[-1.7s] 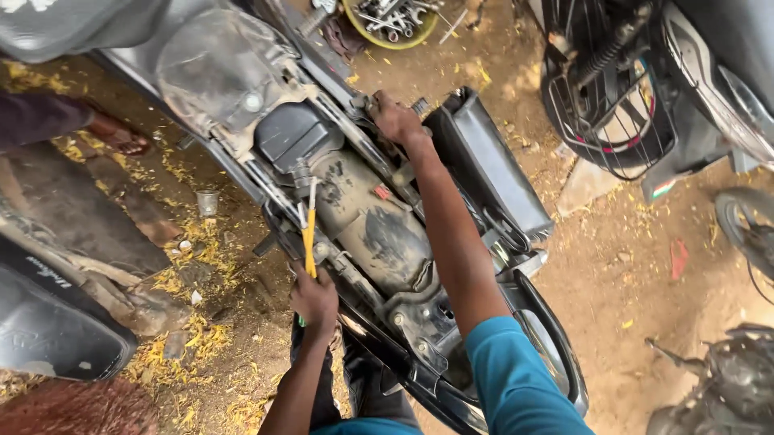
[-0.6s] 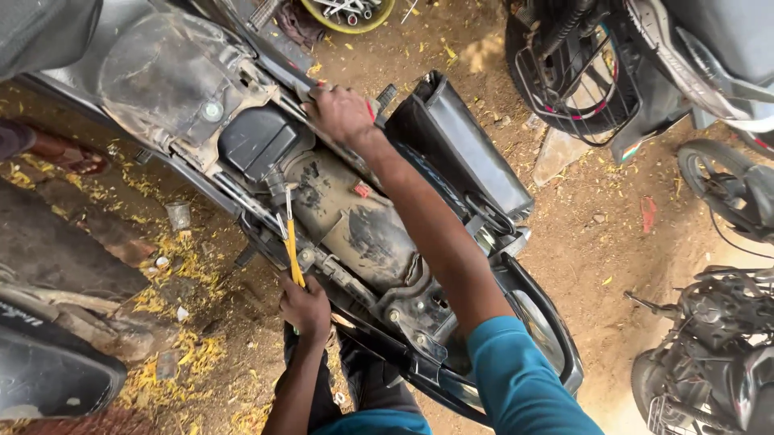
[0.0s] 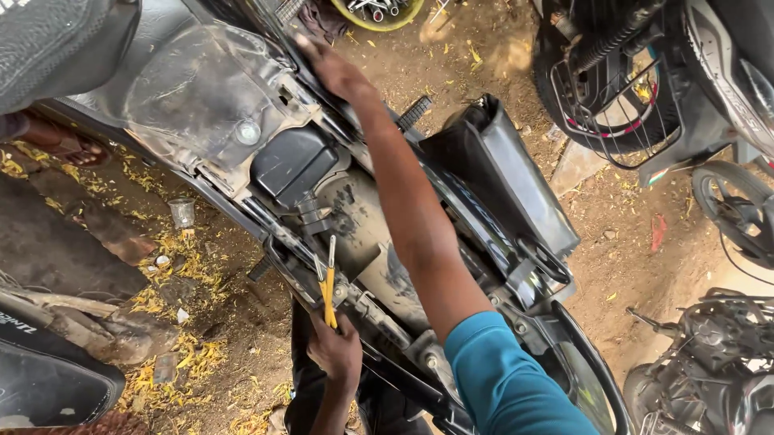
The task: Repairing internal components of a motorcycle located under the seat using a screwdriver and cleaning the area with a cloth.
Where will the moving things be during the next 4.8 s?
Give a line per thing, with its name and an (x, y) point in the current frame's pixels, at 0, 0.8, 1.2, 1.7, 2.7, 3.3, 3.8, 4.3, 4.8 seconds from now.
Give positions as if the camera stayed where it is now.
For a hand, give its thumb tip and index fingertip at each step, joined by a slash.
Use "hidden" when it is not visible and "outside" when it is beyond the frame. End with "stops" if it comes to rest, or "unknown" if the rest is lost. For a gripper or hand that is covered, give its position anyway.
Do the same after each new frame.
bunch of yellow and green screwdrivers: (328, 296) (326, 268) (321, 271) (320, 273) (309, 262) (307, 279) (301, 314) (258, 244) (280, 191)
dirty red and grey cloth: (312, 51) (413, 144) (463, 216) (468, 213) (539, 274) (540, 287) (510, 345) (514, 372) (500, 346)
left hand: (335, 312)/(329, 316) (338, 297)/(315, 289) (333, 294)/(309, 285) (333, 296)/(307, 286) (323, 285)/(295, 276) (325, 307)/(316, 302) (335, 345)/(326, 334) (253, 285)/(246, 258) (269, 222)/(276, 203)
right hand: (307, 45)/(306, 41) (389, 155)/(390, 137) (444, 220)/(453, 200) (447, 207)/(455, 184) (538, 288)/(557, 266) (522, 304)/(532, 292) (491, 359)/(494, 348) (526, 376)/(540, 358) (475, 365)/(479, 352)

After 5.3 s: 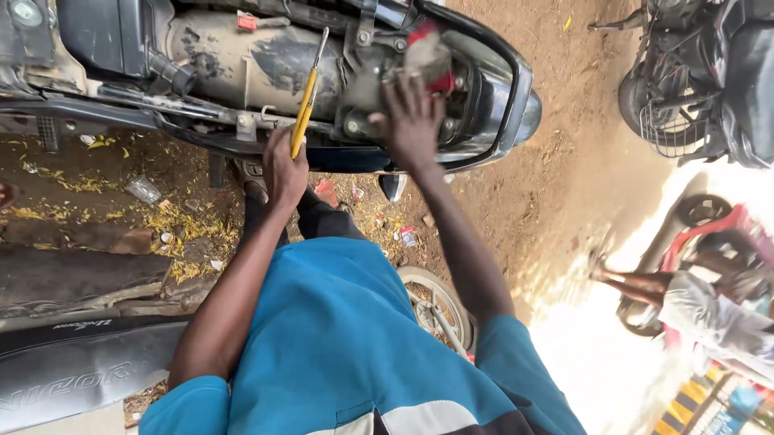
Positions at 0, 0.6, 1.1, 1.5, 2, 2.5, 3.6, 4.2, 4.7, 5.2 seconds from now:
bunch of yellow and green screwdrivers: (302, 118) (314, 124) (316, 134) (312, 129) (305, 140) (307, 141) (315, 149) (309, 148) (309, 147) (258, 150)
dirty red and grey cloth: (426, 63) (382, 62) (372, 55) (355, 47) (356, 63) (354, 64) (373, 87) (370, 115) (367, 145) (376, 113)
left hand: (301, 146)/(297, 132) (304, 155)/(295, 135) (307, 162)/(298, 140) (308, 163)/(299, 144) (300, 168)/(293, 147) (307, 167)/(301, 153) (305, 176)/(308, 154) (298, 173)/(299, 156) (301, 170)/(300, 157) (261, 176)/(253, 163)
right hand: (386, 105)/(397, 75) (381, 89)/(373, 71) (374, 80)/(361, 66) (355, 87)/(350, 54) (351, 96)/(342, 62) (360, 96)/(345, 70) (376, 112)/(359, 92) (358, 145)/(344, 121) (374, 153)/(366, 138) (382, 119)/(369, 107)

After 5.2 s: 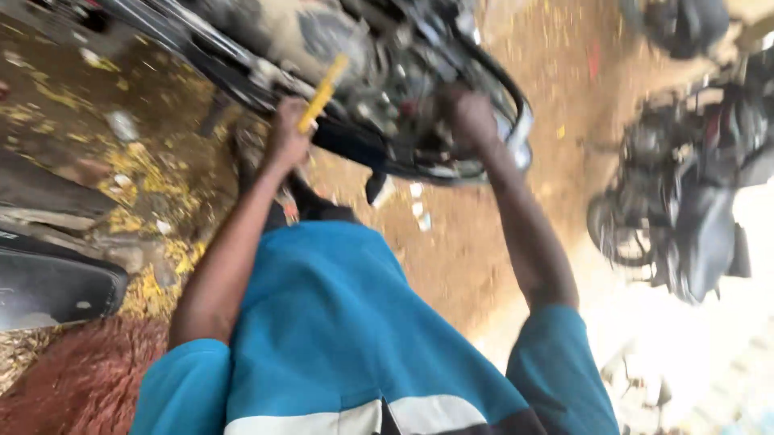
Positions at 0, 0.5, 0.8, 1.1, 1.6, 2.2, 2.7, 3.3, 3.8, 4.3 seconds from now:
bunch of yellow and green screwdrivers: (317, 103) (297, 84) (291, 82) (292, 87) (298, 96) (304, 97) (310, 98) (313, 99) (315, 108) (319, 106)
dirty red and grey cloth: (433, 111) (399, 115) (386, 89) (387, 90) (396, 88) (388, 38) (351, 12) outside (358, 3) outside
left hand: (309, 127)/(307, 112) (300, 111)/(304, 106) (297, 110)/(302, 105) (297, 113)/(301, 108) (300, 120)/(302, 114) (300, 126)/(301, 118) (301, 128)/(298, 109) (305, 126)/(302, 112) stops
right hand: (437, 118)/(429, 105) (393, 126)/(380, 102) (351, 108)/(356, 78) (352, 113)/(354, 83) (368, 80)/(367, 65) (359, 41)/(358, 4) (337, 21)/outside outside (336, 10)/outside outside

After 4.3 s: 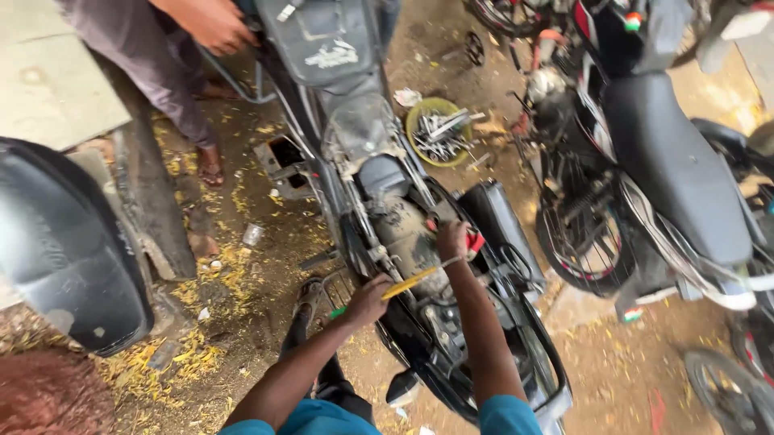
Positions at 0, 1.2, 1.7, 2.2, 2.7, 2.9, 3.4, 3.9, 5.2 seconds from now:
bunch of yellow and green screwdrivers: (402, 286) (385, 273) (387, 269) (396, 272) (351, 253) (352, 252) (364, 265) stops
dirty red and grey cloth: (460, 238) (449, 272) (459, 231) (465, 236) (413, 204) (411, 201) (426, 222) (427, 230) (419, 236)
left hand: (386, 297)/(393, 287) (386, 282)/(391, 273) (380, 285)/(384, 261) (376, 288)/(385, 266) (342, 280)/(345, 258) (343, 268)/(348, 254) (363, 273)/(362, 254) (350, 276)/(359, 255) (346, 273)/(360, 256)
right hand: (443, 232)/(448, 228) (447, 286)/(442, 280) (446, 258)/(451, 238) (457, 246)/(464, 231) (408, 209)/(415, 204) (396, 206)/(401, 194) (410, 230)/(416, 218) (415, 232)/(416, 235) (420, 232)/(418, 231)

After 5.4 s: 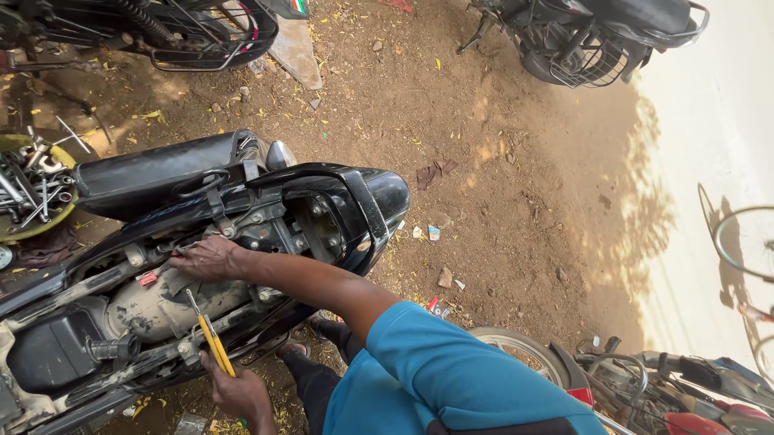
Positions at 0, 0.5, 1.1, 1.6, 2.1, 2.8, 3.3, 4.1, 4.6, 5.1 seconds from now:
right hand: (186, 263)/(178, 260) (192, 273)/(172, 269) (191, 275)/(169, 269) (192, 274)/(169, 272) stops

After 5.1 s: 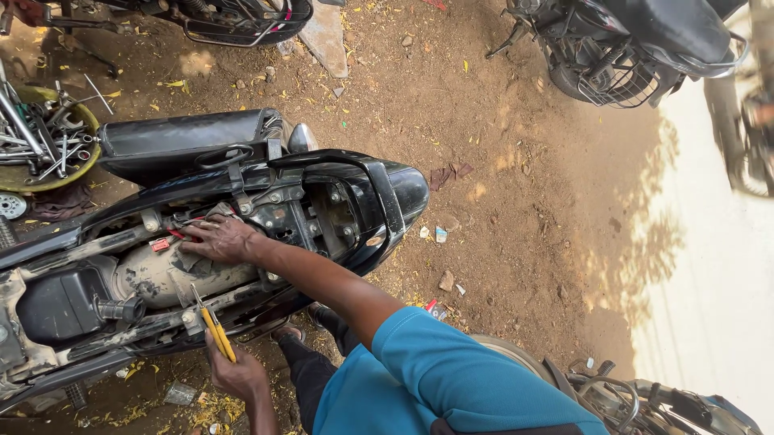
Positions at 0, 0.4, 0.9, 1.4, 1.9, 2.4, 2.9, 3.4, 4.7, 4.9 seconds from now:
bunch of yellow and green screwdrivers: (221, 337) (222, 332) (217, 327) (253, 308) (247, 307) (78, 369) outside outside outside outside
dirty red and grey cloth: (201, 236) (202, 237) (200, 234) (235, 222) (227, 229) (235, 230) (226, 229) stops
left hand: (229, 342)/(207, 332) (227, 340)/(211, 331) (222, 341)/(199, 327) (256, 327)/(229, 307) (253, 322)/(235, 314) (132, 349)/(146, 332) outside outside outside outside
right hand: (201, 251)/(180, 245) (201, 251)/(180, 244) (198, 248)/(175, 240) (238, 243)/(210, 230) (235, 231)/(210, 225) (242, 232)/(215, 228) (241, 230)/(210, 224) stops

